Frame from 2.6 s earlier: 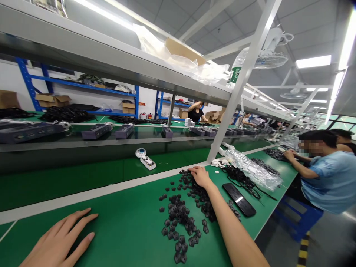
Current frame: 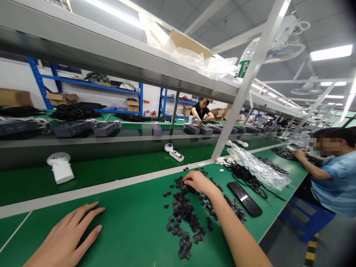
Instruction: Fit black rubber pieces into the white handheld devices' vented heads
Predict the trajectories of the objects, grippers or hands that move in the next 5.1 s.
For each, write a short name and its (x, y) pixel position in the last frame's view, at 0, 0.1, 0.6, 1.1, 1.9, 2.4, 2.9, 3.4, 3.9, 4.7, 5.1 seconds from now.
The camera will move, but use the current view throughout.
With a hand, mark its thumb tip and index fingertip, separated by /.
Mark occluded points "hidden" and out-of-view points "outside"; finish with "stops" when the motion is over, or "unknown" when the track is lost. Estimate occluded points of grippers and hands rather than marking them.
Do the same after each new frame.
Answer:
right hand: (186, 181)/(183, 183) (185, 180)/(182, 183) (180, 180)/(176, 177) (190, 175)/(186, 173) (199, 181)/(200, 182) (196, 179)/(198, 180) (193, 180)/(195, 180) (189, 176)/(191, 175) (199, 188)/(197, 187) (203, 181)/(200, 183) (191, 178)/(189, 179)

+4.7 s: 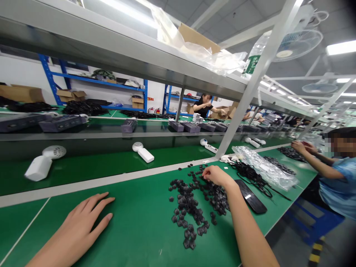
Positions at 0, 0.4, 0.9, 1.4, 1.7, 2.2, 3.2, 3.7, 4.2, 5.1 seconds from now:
white handheld device with vented head: (44, 163) (44, 163) (44, 163) (44, 163) (44, 163) (44, 163) (44, 163) (44, 163) (120, 154) hidden
left hand: (111, 214)/(115, 200) (110, 215)/(114, 201) (109, 215)/(114, 200) (111, 214)/(115, 200) (111, 215)/(115, 201) (111, 214)/(115, 200) (111, 214)/(115, 200) (110, 215)/(114, 202) (124, 150)/(120, 149) (110, 206)/(124, 220)
right hand: (207, 177)/(204, 179) (195, 174)/(193, 175) (193, 170)/(190, 171) (191, 169)/(189, 170) (203, 172)/(200, 172) (205, 170)/(207, 172) (205, 172)/(205, 175) (191, 172)/(189, 171) (159, 197)/(157, 202) (133, 213)/(134, 218)

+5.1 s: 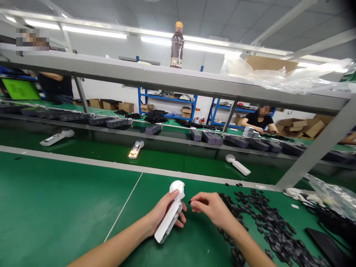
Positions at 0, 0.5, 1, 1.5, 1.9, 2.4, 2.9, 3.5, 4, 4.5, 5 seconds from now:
white handheld device with vented head: (170, 211) (163, 208) (174, 203) (182, 199) (183, 196) (183, 180) (188, 175) (194, 173) (182, 180) (180, 189) (179, 186)
small black rubber piece: (190, 202) (182, 203) (186, 208) (188, 216) (185, 210) hidden hidden hidden hidden hidden hidden
small black rubber piece: hidden hidden hidden hidden (216, 202) (192, 210) (192, 218) (176, 198) hidden hidden hidden
small black rubber piece: hidden hidden hidden hidden hidden hidden hidden (217, 197) (204, 194) (187, 218) (186, 212)
left hand: (179, 189)/(184, 204) (178, 192)/(182, 205) (182, 194)/(184, 203) (185, 200)/(188, 217) (182, 198)/(187, 219) (187, 211)/(185, 194) (188, 220)/(190, 201) (182, 195)/(180, 196) (182, 206)/(182, 185) (178, 221)/(184, 200) (181, 217)/(183, 194)
right hand: (192, 202)/(191, 206) (184, 203)/(186, 210) (186, 206)/(189, 200) (196, 208)/(190, 198) (215, 202)/(214, 209) (190, 211)/(194, 216) (187, 224)/(186, 200) (219, 195)/(215, 196) (205, 194)/(204, 197) (189, 217)/(190, 221) (185, 212)/(190, 216)

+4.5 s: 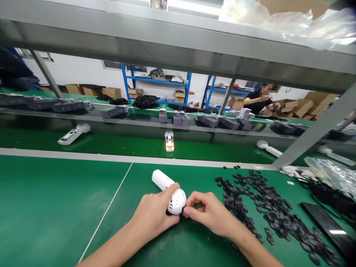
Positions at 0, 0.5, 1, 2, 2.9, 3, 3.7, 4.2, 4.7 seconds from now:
white handheld device with vented head: (170, 191) (171, 188) (171, 188) (176, 195) (174, 189) (175, 186) (177, 190) (179, 187) (176, 190)
small black rubber piece: (184, 210) (182, 203) (182, 206) hidden hidden hidden hidden hidden hidden
small black rubber piece: hidden hidden hidden (218, 182) (206, 193) (195, 199) (185, 213) (185, 209) hidden
left hand: (174, 213)/(180, 190) (177, 208)/(178, 183) (178, 210)/(182, 187) (185, 219)/(183, 199) (185, 213)/(184, 193) (183, 214)/(186, 194) (178, 220)/(189, 205) (181, 217)/(188, 204) (184, 203)/(184, 197)
right hand: (187, 210)/(188, 213) (182, 204)/(187, 207) (182, 207)/(178, 186) (220, 184)/(223, 186) (206, 196)/(208, 200) (197, 201)/(199, 205) (185, 217)/(190, 218) (183, 213)/(189, 213) (219, 179)/(217, 177)

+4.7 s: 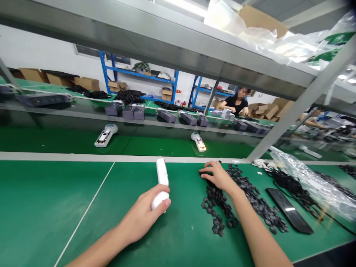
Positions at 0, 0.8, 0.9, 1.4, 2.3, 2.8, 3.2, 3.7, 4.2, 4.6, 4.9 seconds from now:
white handheld device with vented head: (162, 185) (167, 188) (168, 187) (167, 180) (177, 153) (182, 140) stops
white handheld device with vented head: (106, 136) (106, 136) (106, 136) (106, 136) (106, 136) (164, 127) (173, 183) (161, 197) (160, 202) (163, 203) (161, 207)
small black rubber piece: hidden hidden hidden hidden hidden hidden (181, 179) (170, 190) (170, 188) (172, 188) (173, 192)
left hand: (170, 197)/(170, 192) (167, 208)/(170, 193) (167, 208)/(171, 193) (170, 203)/(170, 192) unknown
right hand: (203, 174)/(201, 172) (167, 204)/(173, 205) (167, 204)/(174, 205) (167, 197)/(178, 202) (203, 172)/(201, 173) (198, 163)/(197, 169) (184, 179)/(181, 184) (170, 191)/(172, 197) (173, 187)/(176, 196) (174, 188)/(174, 190) (172, 193)/(169, 173)

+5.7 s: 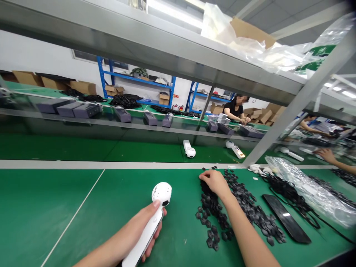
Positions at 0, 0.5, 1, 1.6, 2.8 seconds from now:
white handheld device with vented head: (149, 224) (150, 225) (143, 227) (152, 211) (142, 200)
small black rubber piece: hidden (204, 170) (190, 175) (167, 205) (149, 198)
left hand: (160, 199)/(165, 215) (161, 199)/(165, 215) (159, 208)/(159, 191) (158, 218)/(159, 187) (153, 195)/(152, 179)
right hand: (201, 175)/(201, 178) (207, 170)/(204, 167) (191, 175)/(190, 177) (164, 208)/(171, 213) (203, 176)/(198, 174)

